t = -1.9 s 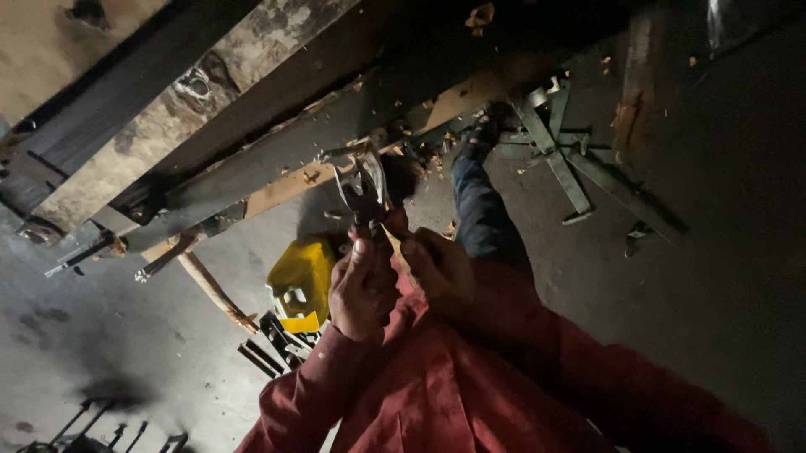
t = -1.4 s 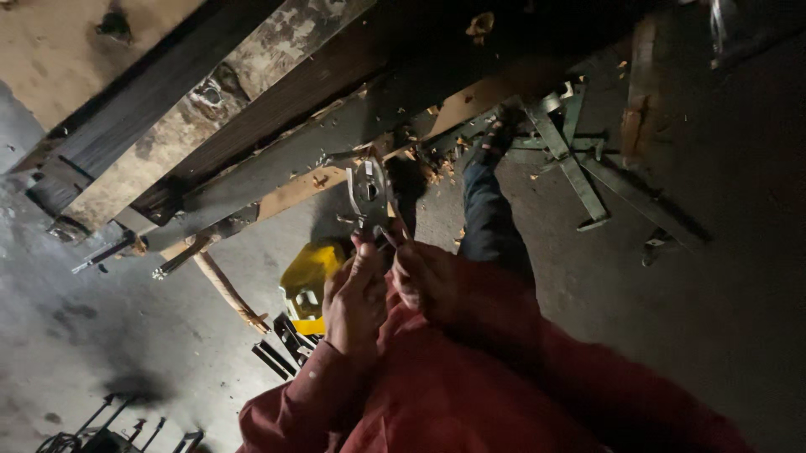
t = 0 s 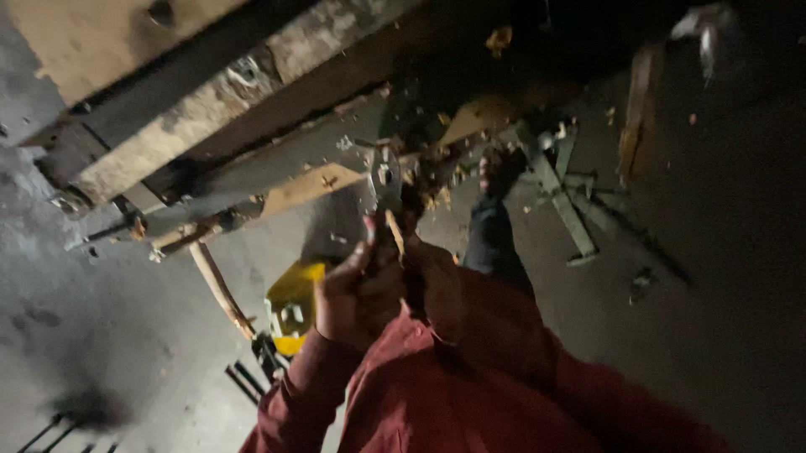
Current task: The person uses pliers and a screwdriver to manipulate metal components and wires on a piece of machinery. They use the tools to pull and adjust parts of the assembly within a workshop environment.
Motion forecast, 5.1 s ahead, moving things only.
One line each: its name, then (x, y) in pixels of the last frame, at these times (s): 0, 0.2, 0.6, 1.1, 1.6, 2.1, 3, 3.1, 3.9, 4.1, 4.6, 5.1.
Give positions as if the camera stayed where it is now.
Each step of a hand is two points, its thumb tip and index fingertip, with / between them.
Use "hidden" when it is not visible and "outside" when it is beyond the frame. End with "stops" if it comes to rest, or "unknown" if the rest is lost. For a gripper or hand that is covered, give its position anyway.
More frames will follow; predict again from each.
red-handled pliers: (388, 219) (383, 213) (387, 216) (380, 206) (382, 209) (365, 205) (382, 219) (380, 219) (383, 214) (393, 215) (406, 222) (406, 260)
left hand: (360, 237)/(380, 258) (349, 237)/(388, 223) (366, 237)/(391, 243) (355, 248)/(380, 243) (342, 241)/(365, 252) (350, 243)/(352, 271) (359, 255)/(373, 267) (360, 252)/(373, 268) (363, 243)/(377, 269) (380, 248)/(394, 261) (405, 250)/(413, 271) (416, 318)/(419, 295)
right hand: (434, 262)/(423, 267) (438, 273)/(427, 274) (394, 264)/(376, 254) (402, 260)/(392, 229) (391, 252)/(382, 275) (375, 248)/(380, 222) (407, 244)/(391, 240) (405, 249)/(387, 236) (421, 264)/(407, 254) (418, 267)/(407, 254) (418, 278)/(412, 252) (414, 310)/(407, 268)

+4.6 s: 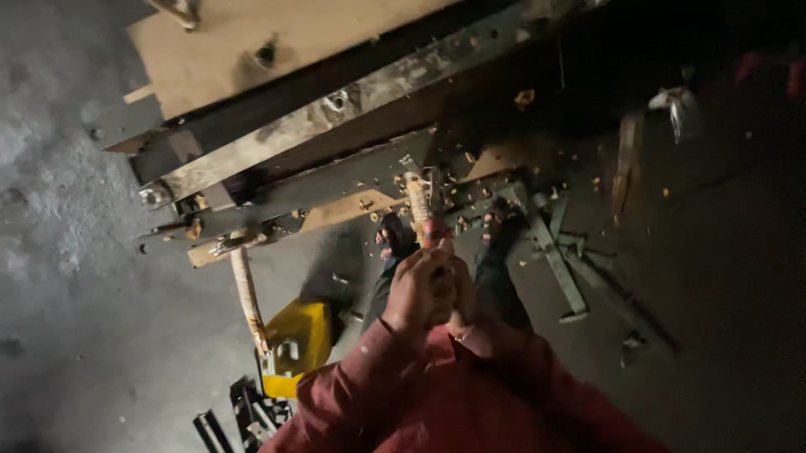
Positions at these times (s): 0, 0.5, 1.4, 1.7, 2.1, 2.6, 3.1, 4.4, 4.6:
red-handled pliers: (435, 229) (436, 257) (474, 238) (460, 223) (450, 221) (444, 231) (451, 241) (436, 211) (404, 200)
left hand: (439, 245)/(443, 264) (441, 308)/(443, 291) (388, 210)/(400, 205) (391, 203)/(410, 199) (393, 204)/(413, 202) (385, 197)/(416, 195) (397, 184)/(414, 193) (391, 201)/(417, 194) (389, 200)/(412, 185)
right hand: (438, 283)/(431, 263) (442, 297)/(434, 267) (525, 276)/(510, 258) (512, 256)/(491, 242) (510, 254)/(476, 241) (479, 290)/(442, 257) (487, 322)/(470, 291) (476, 240)/(458, 240) (432, 233)/(415, 226)

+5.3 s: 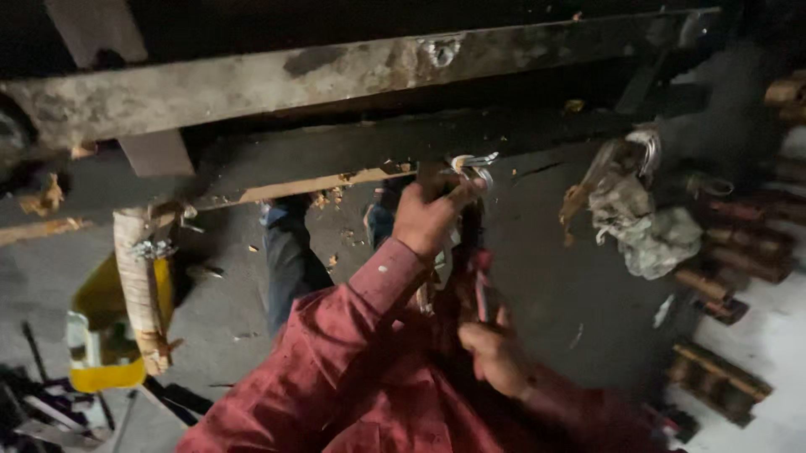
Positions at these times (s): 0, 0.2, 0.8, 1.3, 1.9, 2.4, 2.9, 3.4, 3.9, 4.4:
red-handled pliers: (479, 262) (454, 266) (470, 265) (460, 262) (460, 262) (457, 278) (502, 256) (507, 252) (521, 227) (545, 233)
left hand: (467, 186)/(467, 190) (457, 191)/(462, 188) (449, 213)/(452, 202) (473, 226)/(464, 211) (469, 228)/(463, 223) (459, 263)/(458, 264) (485, 284)/(474, 205) (454, 277)/(488, 260) (501, 253)/(495, 249) (514, 260)/(517, 241)
right hand: (464, 327)/(461, 299) (426, 317)/(428, 297) (466, 334)/(462, 291) (446, 314)/(445, 292) (439, 302)/(442, 282) (454, 350)/(433, 314) (522, 308)/(523, 266) (545, 272)/(541, 248) (570, 191)/(571, 186) (640, 187)/(598, 195)

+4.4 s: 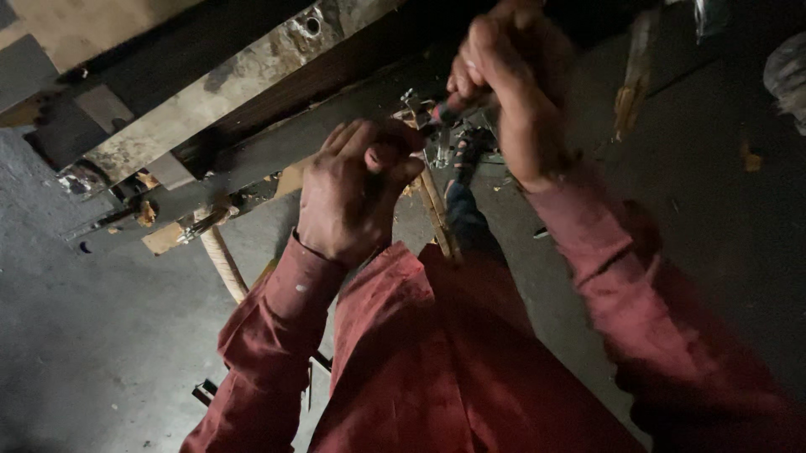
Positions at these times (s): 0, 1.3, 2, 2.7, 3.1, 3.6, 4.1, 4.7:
red-handled pliers: (426, 126) (427, 113) (437, 119) (431, 125) (431, 109) (433, 94) (428, 92) (436, 113)
left hand: (413, 165)/(412, 146) (433, 60)/(439, 105) (439, 143)/(424, 184) (450, 183)/(449, 207) (462, 163)/(472, 189) (477, 155)/(475, 182) (480, 141)/(488, 170) (488, 209)/(484, 215)
right hand: (484, 31)/(481, 65) (451, 110)/(497, 139) (474, 16)/(492, 80) (455, 45)/(479, 84) (465, 35)/(495, 84) (456, 25)/(484, 76) (432, 40)/(476, 70) (479, 92)/(502, 118)

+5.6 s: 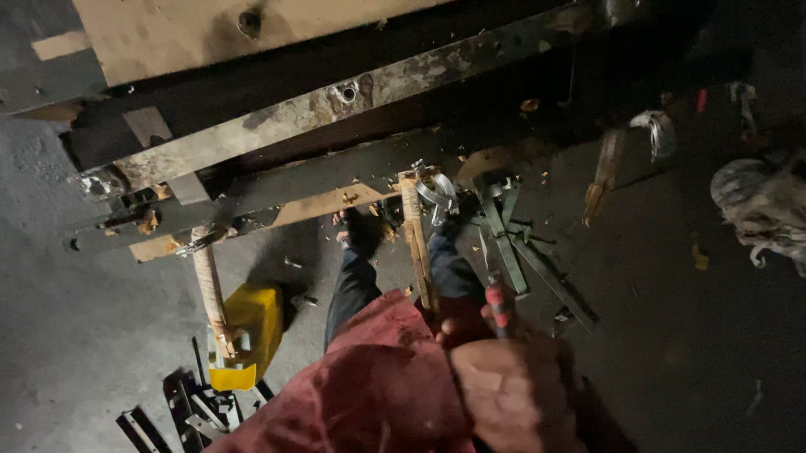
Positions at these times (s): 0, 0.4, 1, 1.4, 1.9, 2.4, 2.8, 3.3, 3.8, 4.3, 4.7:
red-handled pliers: (496, 297) (559, 263) (452, 276) (427, 282) (401, 278) (403, 268) (413, 259) (387, 262) (384, 272) (396, 263) (391, 259)
left hand: (502, 348)/(498, 331) (478, 309)/(471, 287) (427, 189)/(427, 198) (424, 193)/(430, 195) (418, 203)/(431, 190) (439, 176)/(439, 186) (437, 182)/(436, 192) (423, 183)/(421, 190) (434, 188)/(432, 197) (433, 212)/(426, 218) (437, 215)/(433, 216)
right hand: (473, 364)/(450, 323) (532, 315)/(543, 272) (447, 335)/(454, 295) (403, 330)/(416, 306) (380, 300)/(397, 281) (350, 292)/(390, 251) (341, 271)/(416, 240) (343, 296)/(395, 244) (295, 260)/(371, 247) (299, 268)/(349, 249) (307, 258)/(356, 233)

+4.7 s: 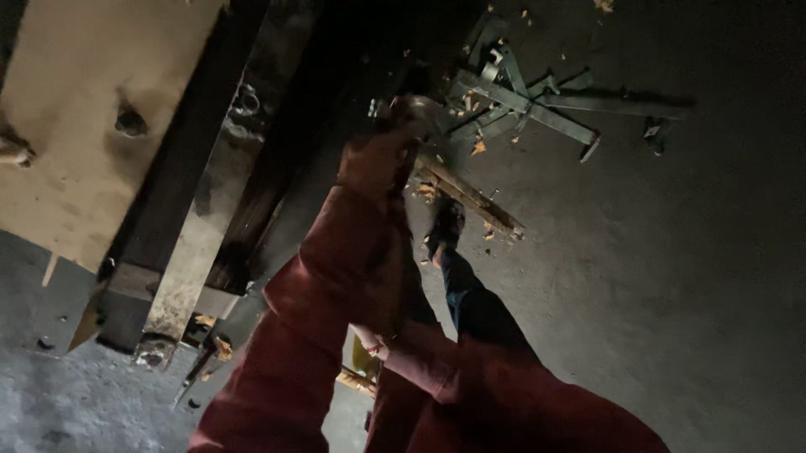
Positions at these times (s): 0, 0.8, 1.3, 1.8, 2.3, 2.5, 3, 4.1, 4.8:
red-handled pliers: (398, 201) (455, 241) (517, 210) (519, 169) (515, 121) (524, 67) (459, 111) (450, 117) (488, 131)
left hand: (414, 127)/(416, 132) (384, 133)/(396, 129) (399, 118)/(411, 116) (400, 123)/(404, 114) (411, 115)/(412, 107) (420, 116)/(430, 113) (415, 123)/(416, 116) (416, 124)/(416, 123) (400, 130)/(414, 129)
right hand: (320, 261)/(350, 205) (471, 315)/(456, 267) (550, 271)/(524, 229) (535, 231)/(535, 193) (549, 180)/(543, 163) (540, 132)/(541, 110) (498, 146)/(480, 111) (486, 170)/(481, 153) (519, 196)/(511, 172)

